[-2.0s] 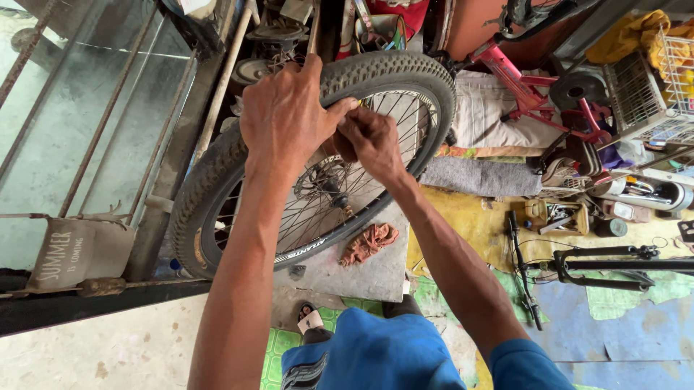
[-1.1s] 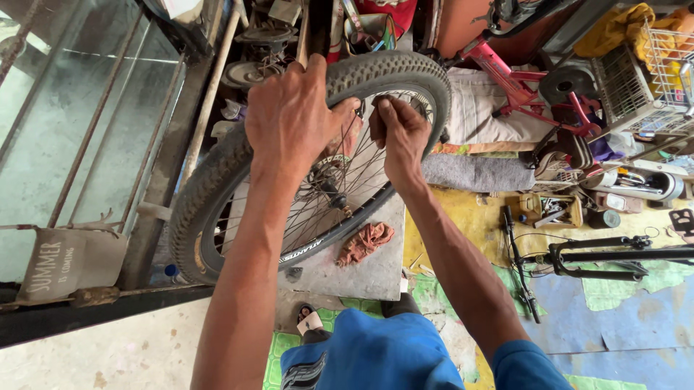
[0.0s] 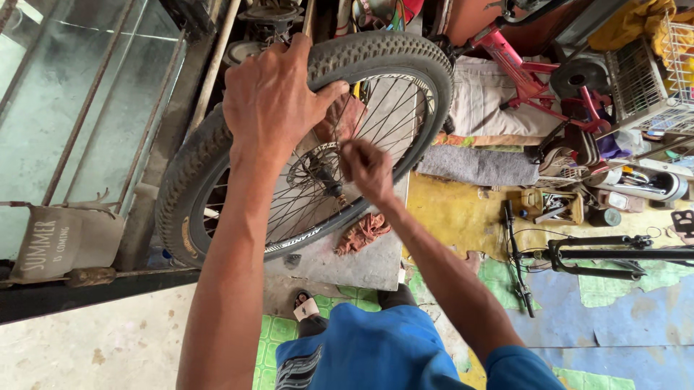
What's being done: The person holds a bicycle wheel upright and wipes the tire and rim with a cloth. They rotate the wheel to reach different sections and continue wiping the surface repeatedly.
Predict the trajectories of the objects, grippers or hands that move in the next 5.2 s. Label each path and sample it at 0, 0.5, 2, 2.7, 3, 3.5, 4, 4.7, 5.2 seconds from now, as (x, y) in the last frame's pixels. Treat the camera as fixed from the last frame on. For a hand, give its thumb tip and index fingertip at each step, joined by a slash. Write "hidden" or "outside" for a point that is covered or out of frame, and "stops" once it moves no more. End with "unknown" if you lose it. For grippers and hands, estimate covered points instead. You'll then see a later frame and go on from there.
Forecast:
bicycle wheel with knobby black tire: (307, 153) (313, 156) (311, 161) (310, 159) (312, 162) (313, 160) (317, 156) (318, 163) (326, 162)
small brown wiping cloth: (347, 165) (377, 116) (358, 142) (348, 133) (335, 146) (339, 149) (352, 173) (318, 190) (315, 173)
left hand: (342, 87)/(299, 56) (350, 93)/(307, 62) (350, 88)/(305, 60) (345, 91)/(299, 60) (353, 92)/(305, 63) (352, 91)/(307, 60) (364, 97)/(315, 67) (363, 93)/(327, 83) (378, 93)/(337, 80)
right hand: (350, 143)/(343, 145) (378, 96)/(368, 100) (363, 125)/(356, 134) (356, 117)/(352, 114) (340, 127)/(335, 134) (341, 124)/(338, 129) (351, 155)/(347, 151) (315, 171)/(314, 169) (321, 151)/(316, 155)

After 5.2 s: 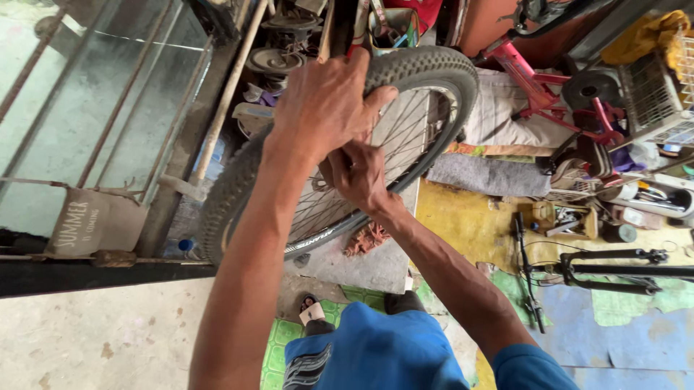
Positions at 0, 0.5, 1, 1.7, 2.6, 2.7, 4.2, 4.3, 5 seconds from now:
small brown wiping cloth: (329, 170) (332, 173) (342, 186) (342, 176) (334, 170) (334, 169) (334, 168) (338, 177) (317, 165)
left hand: (391, 93)/(353, 81) (391, 91)/(354, 80) (390, 94)/(353, 76) (397, 94)/(359, 77) (395, 91)/(357, 73) (395, 92)/(357, 70) (390, 84)/(353, 65) (390, 83)/(354, 61) (382, 80)/(347, 65)
right hand: (335, 149)/(330, 153) (337, 152)/(335, 156) (336, 166)/(337, 175) (340, 149)/(338, 166) (334, 142)/(330, 148) (335, 139)/(331, 147) (330, 147)/(330, 150) (334, 155)/(332, 151) (330, 143)/(328, 145)

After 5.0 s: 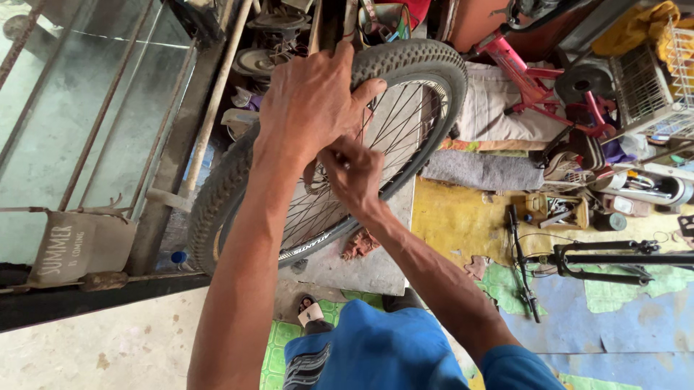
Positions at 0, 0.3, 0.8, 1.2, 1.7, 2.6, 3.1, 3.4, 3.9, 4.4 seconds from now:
bicycle wheel with knobby black tire: (327, 159) (325, 159) (326, 158) (327, 161) (327, 162) (329, 159) (308, 159) (319, 155) stops
small brown wiping cloth: (311, 173) (310, 178) (335, 195) (312, 177) (317, 174) (342, 180) (333, 174) (354, 134) (344, 146) (347, 162)
left hand: (377, 87)/(340, 71) (376, 84)/(337, 70) (376, 83)/(336, 65) (378, 85)/(336, 72) (379, 87)/(340, 60) (298, 151)/(257, 124) (321, 101)/(272, 79) (348, 94)/(294, 62) (352, 90)/(304, 65) (346, 87)/(296, 59)
right hand: (324, 150)/(323, 152) (322, 158)/(320, 158) (329, 176)/(324, 170) (318, 152)/(315, 152) (322, 151)/(322, 147) (342, 159)/(337, 152) (335, 150)/(332, 147) (355, 111)/(353, 111) (356, 121)/(354, 117) (344, 142)/(342, 136)

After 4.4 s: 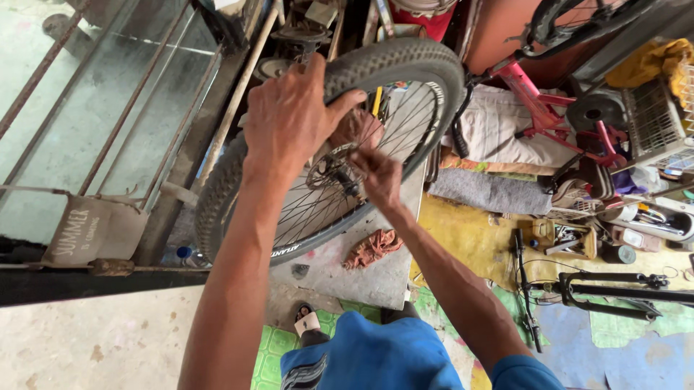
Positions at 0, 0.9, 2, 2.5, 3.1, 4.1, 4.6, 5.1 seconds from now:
small brown wiping cloth: (356, 171) (353, 169) (353, 164) (364, 141) (369, 139) (354, 164) (358, 170) (355, 147)
left hand: (361, 98)/(315, 68) (362, 96)/(318, 74) (363, 97)/(320, 73) (365, 99)/(321, 81) (372, 101)/(327, 78) (375, 98)/(330, 64) (375, 100)/(332, 70) (375, 103)/(330, 76)
right hand: (355, 152)/(353, 146) (358, 148)/(356, 144) (358, 148)/(357, 144) (373, 120)/(370, 122) (377, 115)/(375, 113) (372, 138)/(370, 136) (368, 148)/(369, 147) (369, 136)/(368, 138)

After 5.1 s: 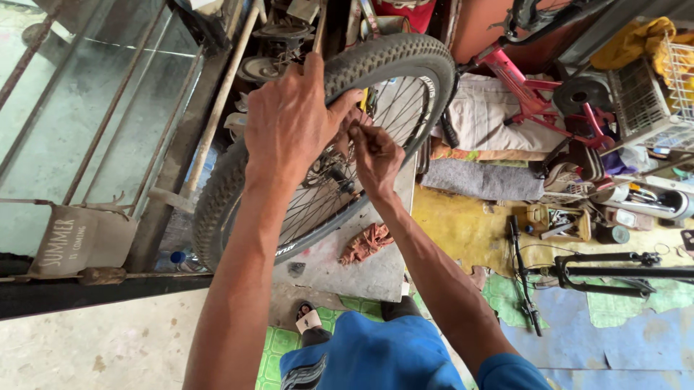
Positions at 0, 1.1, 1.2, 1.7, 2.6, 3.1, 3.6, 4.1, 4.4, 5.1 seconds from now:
small brown wiping cloth: (344, 142) (342, 176) (335, 169) (321, 158) (330, 171) (327, 162) (326, 150) (325, 160) (332, 171) (332, 174)
left hand: (358, 95)/(311, 71) (351, 91)/(308, 69) (351, 92)/(308, 71) (354, 88)/(304, 65) (354, 87)/(304, 71) (353, 82)/(306, 73) (350, 80)/(303, 70) (353, 81)/(308, 69) (351, 80)/(304, 76) (345, 76)/(297, 69)
right hand: (357, 130)/(356, 133) (357, 159)/(356, 150) (347, 160)/(347, 151) (333, 140)/(332, 132) (334, 146)/(330, 142) (333, 142)/(332, 137) (328, 130)/(326, 121) (336, 137)/(335, 133) (337, 151)/(336, 146) (335, 152)/(333, 144)

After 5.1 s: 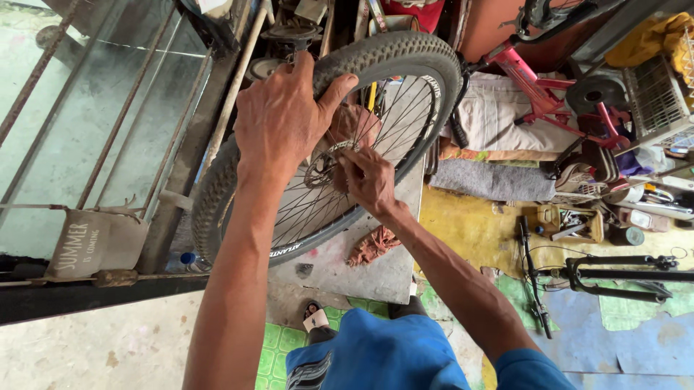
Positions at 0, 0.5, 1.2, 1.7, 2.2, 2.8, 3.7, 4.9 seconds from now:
small brown wiping cloth: (339, 177) (332, 164) (326, 158) (336, 167) (341, 175) (326, 158) (344, 175) (345, 176)
left hand: (354, 80)/(305, 73) (356, 79)/(309, 72) (354, 78)/(309, 68) (348, 81)/(302, 67) (349, 81)/(303, 68) (352, 82)/(305, 70) (357, 77)/(308, 76) (373, 79)/(322, 71)
right hand: (343, 154)/(340, 146) (339, 142)/(338, 135) (338, 136)/(339, 134) (341, 140)/(334, 141) (344, 157)/(341, 152) (336, 138)/(333, 131) (347, 159)/(345, 151) (353, 161)/(352, 153)

